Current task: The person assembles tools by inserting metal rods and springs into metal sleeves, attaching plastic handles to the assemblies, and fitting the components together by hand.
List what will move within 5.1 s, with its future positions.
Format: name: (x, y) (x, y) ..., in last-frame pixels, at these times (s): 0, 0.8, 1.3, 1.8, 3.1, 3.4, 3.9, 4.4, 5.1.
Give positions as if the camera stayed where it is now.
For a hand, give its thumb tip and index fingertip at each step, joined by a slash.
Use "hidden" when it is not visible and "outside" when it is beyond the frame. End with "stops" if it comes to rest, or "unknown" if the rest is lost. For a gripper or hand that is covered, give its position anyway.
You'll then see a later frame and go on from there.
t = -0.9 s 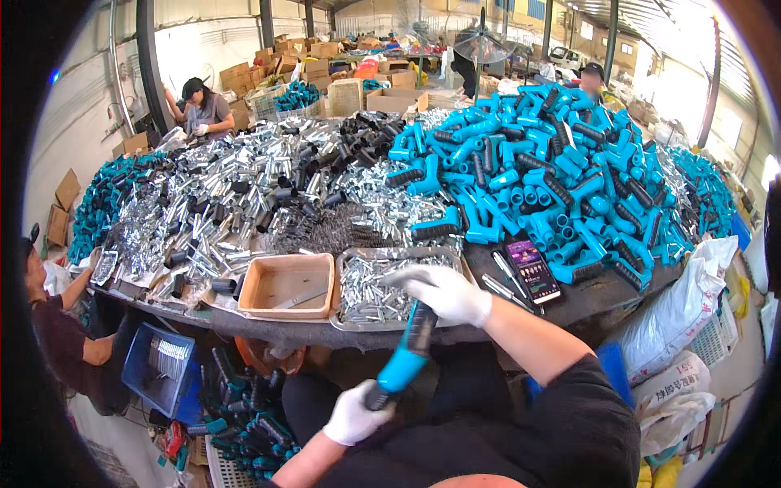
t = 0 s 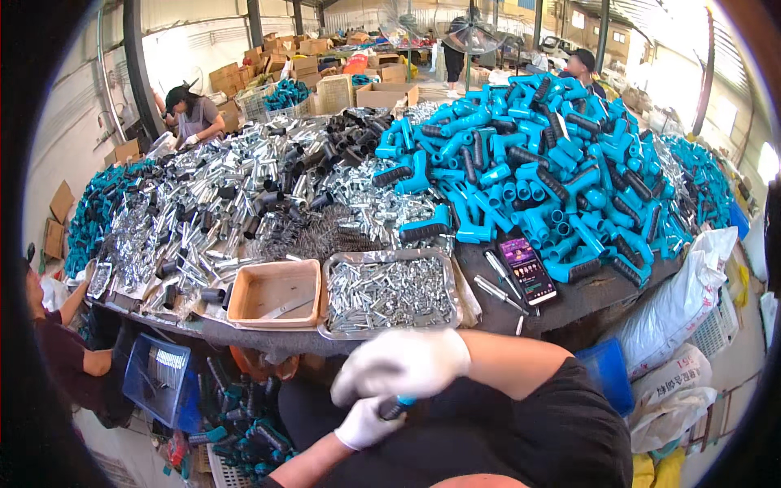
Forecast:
teal and black tool with metal sleeve: (395, 403) (388, 401) (402, 394) (365, 382) (341, 369) (365, 385) (368, 408) (373, 408) (383, 399)
short metal rod: hidden hidden hidden hidden (397, 199) (370, 342) (395, 381) hidden hidden
left hand: (403, 412)/(397, 400) (405, 418)/(400, 402) (392, 428)/(386, 417) (335, 395)/(334, 347) (346, 365)/(351, 354) (376, 392)/(378, 389) (386, 414)/(383, 413) (395, 411)/(382, 395) (403, 402)/(391, 394)
right hand: (368, 391)/(346, 392) (372, 394)/(347, 384) (404, 379)/(395, 371) (410, 380)/(403, 357) (398, 196)/(403, 192) (373, 344)/(366, 340) (398, 393)/(387, 383) (396, 385)/(394, 376) (418, 375)/(411, 361)

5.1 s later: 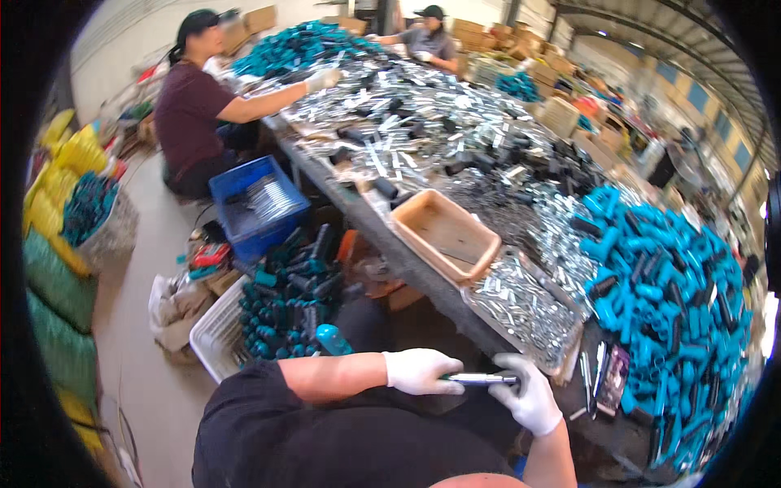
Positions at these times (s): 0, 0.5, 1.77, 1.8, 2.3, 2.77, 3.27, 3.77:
teal and black tool with metal sleeve: (449, 377) (442, 373) (436, 384) (434, 385) (464, 336) (453, 357) (451, 379) hidden
left hand: (461, 392)/(452, 379) (460, 386)/(450, 376) (453, 398)/(443, 392) (453, 399)/(442, 396) (466, 357)/(460, 352) (423, 324)/(428, 341) (419, 329)/(424, 338) (444, 393)/(462, 361)
right hand: (496, 383)/(500, 368) (491, 371)/(492, 364) (479, 390)/(481, 381) (476, 393)/(479, 381) (465, 382)/(485, 337) (469, 392)/(477, 376) (466, 390)/(472, 379) (446, 388)/(456, 376)

